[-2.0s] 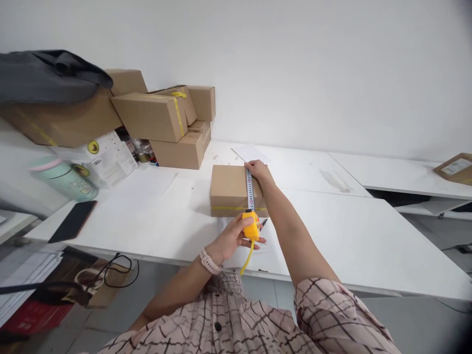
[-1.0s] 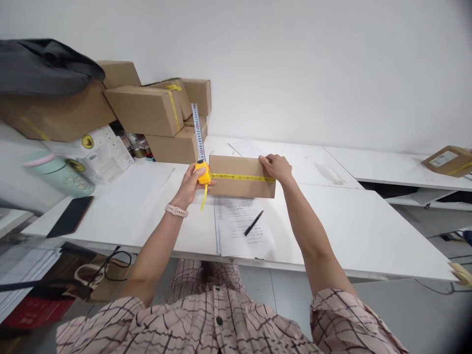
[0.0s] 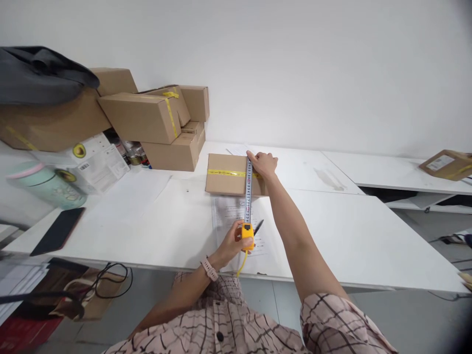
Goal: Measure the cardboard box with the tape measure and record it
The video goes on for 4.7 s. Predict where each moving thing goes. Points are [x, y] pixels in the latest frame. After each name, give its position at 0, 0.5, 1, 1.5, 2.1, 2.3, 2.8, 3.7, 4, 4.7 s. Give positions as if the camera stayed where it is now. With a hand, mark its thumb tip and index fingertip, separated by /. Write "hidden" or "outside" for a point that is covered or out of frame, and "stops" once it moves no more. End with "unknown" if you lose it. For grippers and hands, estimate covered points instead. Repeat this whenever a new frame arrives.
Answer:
small cardboard box with yellow tape: [236, 175] [236, 175] [234, 190] [238, 186] stops
yellow tape measure: [248, 236] [246, 236] [232, 258] [232, 260] [233, 260] [233, 259] [226, 172] [227, 176] stops
black pen: [258, 228] [258, 228] [258, 228] [258, 228] [258, 228] [252, 236] [255, 242] [250, 240] [238, 227] [236, 226]
left hand: [255, 238]/[248, 224] [251, 240]/[245, 224] [237, 275]/[234, 248] [237, 278]/[235, 249] [236, 276]/[230, 243] [236, 276]/[231, 245] [229, 182]/[231, 163] [227, 262]/[227, 243] [226, 259]/[227, 242] [224, 255]/[224, 241]
right hand: [248, 151]/[253, 163] [253, 149]/[253, 161] [254, 173]/[255, 175] [273, 174]/[255, 174] [238, 228]/[236, 233] [250, 225]/[256, 226] [260, 233]/[259, 228] [249, 226]/[238, 227] [220, 220]/[224, 229] [221, 225]/[226, 231]

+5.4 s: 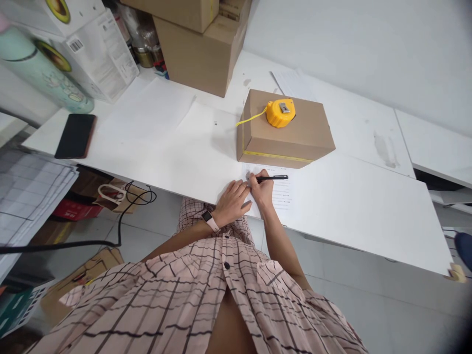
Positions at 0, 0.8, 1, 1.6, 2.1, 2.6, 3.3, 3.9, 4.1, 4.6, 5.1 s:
yellow tape measure: [280, 112] [280, 112] [280, 112] [280, 112] [280, 112] [280, 112] [280, 112] [304, 129] [307, 142] [223, 96] [215, 99]
black pen: [271, 178] [270, 177] [272, 177] [271, 177] [272, 177] [272, 177] [290, 194] [357, 225] stops
left hand: [251, 202]/[252, 189] [251, 201]/[251, 189] [251, 202]/[251, 189] [251, 202]/[251, 189] [251, 202]/[251, 189] [251, 202]/[251, 189] [254, 189]/[257, 180] [321, 134]/[313, 106] [329, 142]/[318, 121] [235, 83]/[227, 86] [224, 85]/[221, 91]
right hand: [252, 174]/[256, 180] [252, 174]/[256, 180] [253, 174]/[257, 180] [253, 174]/[257, 180] [254, 174]/[257, 180] [254, 174]/[258, 179] [294, 184]/[289, 178] [331, 171]/[323, 165] [359, 137]/[332, 141] [353, 112]/[362, 112] [327, 117]/[324, 124]

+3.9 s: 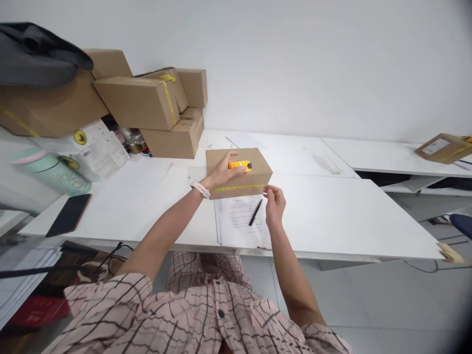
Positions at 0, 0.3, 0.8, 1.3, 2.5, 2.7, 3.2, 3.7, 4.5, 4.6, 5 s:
yellow tape measure: [240, 166] [243, 174] [186, 159] [183, 162] [196, 160] [188, 159] [189, 158] [248, 218] [256, 203] [255, 202] [220, 192]
left hand: [246, 167]/[239, 153] [248, 171]/[243, 161] [189, 152]/[188, 154] [184, 154]/[186, 157] [197, 151]/[199, 155] [191, 151]/[194, 155] [191, 150]/[192, 154] [250, 211]/[249, 208] [261, 190]/[259, 194] [262, 187]/[259, 193] [226, 189]/[220, 182]
right hand: [271, 188]/[267, 186] [267, 163]/[257, 169] [272, 150]/[278, 149] [262, 155]/[264, 160] [260, 158]/[259, 159] [260, 158]/[259, 160] [259, 157]/[264, 160] [241, 146]/[242, 148] [240, 145]/[240, 151] [239, 145]/[239, 151] [270, 139]/[264, 145]

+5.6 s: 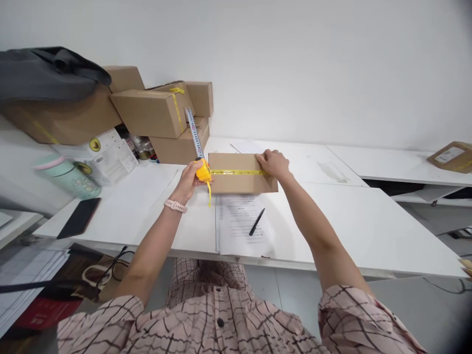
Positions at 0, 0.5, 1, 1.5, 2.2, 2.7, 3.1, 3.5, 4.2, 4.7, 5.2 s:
yellow tape measure: [203, 171] [242, 216] [250, 228] [253, 229] [235, 245] [234, 245] [232, 246] [234, 243] [227, 210] [241, 212] [205, 214]
left hand: [204, 162]/[204, 165] [247, 211]/[243, 207] [256, 224]/[251, 219] [258, 229]/[252, 219] [242, 255]/[238, 236] [238, 257]/[236, 238] [238, 260]/[237, 239] [236, 255]/[231, 227] [226, 219]/[232, 202] [235, 218]/[248, 207] [204, 219]/[209, 203]
right hand: [258, 153]/[262, 157] [256, 144]/[250, 154] [248, 145]/[250, 155] [246, 146]/[250, 154] [246, 155]/[251, 159] [246, 184]/[250, 182] [252, 163]/[249, 160] [239, 208]/[242, 204] [260, 221]/[262, 214] [263, 221]/[261, 218] [265, 228]/[264, 218]

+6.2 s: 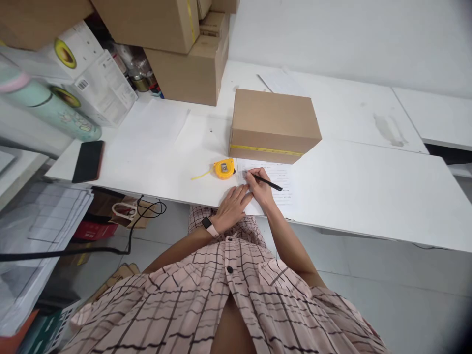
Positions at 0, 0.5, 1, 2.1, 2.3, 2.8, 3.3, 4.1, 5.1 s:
yellow tape measure: [224, 169] [224, 169] [224, 169] [224, 169] [224, 169] [224, 169] [224, 169] [224, 169] [252, 186]
black pen: [265, 181] [265, 175] [262, 175] [263, 175] [264, 174] [263, 174] [263, 175] [268, 175] [289, 191]
right hand: [248, 172]/[250, 175] [247, 174]/[253, 180] [247, 176]/[252, 181] [249, 176]/[253, 181] [250, 175]/[254, 180] [249, 176]/[254, 180] [250, 176]/[254, 180] [255, 173]/[258, 180] [270, 176]/[261, 189]

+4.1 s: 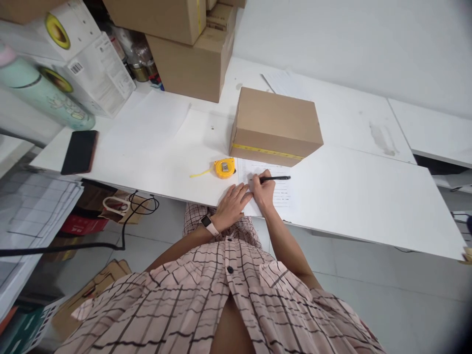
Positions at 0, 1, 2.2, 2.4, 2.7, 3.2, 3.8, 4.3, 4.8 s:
yellow tape measure: [224, 168] [254, 186] [220, 101] [220, 100] [220, 97] [221, 95] [265, 177] [270, 162] [275, 162]
black pen: [273, 178] [297, 196] stops
left hand: [243, 210]/[252, 194] [263, 194]/[260, 175] [232, 87]/[224, 89] [234, 86]/[224, 89] [233, 82]/[224, 86] [234, 82]/[225, 86] [288, 170]/[282, 173] [297, 145]/[290, 158] [294, 149]/[284, 155]
right hand: [256, 174]/[259, 181] [273, 178]/[262, 190] [312, 109]/[304, 124] [313, 110]/[302, 125] [311, 111]/[302, 124] [309, 113]/[311, 126] [291, 79]/[288, 98] [281, 84]/[284, 96] [321, 62]/[301, 84]

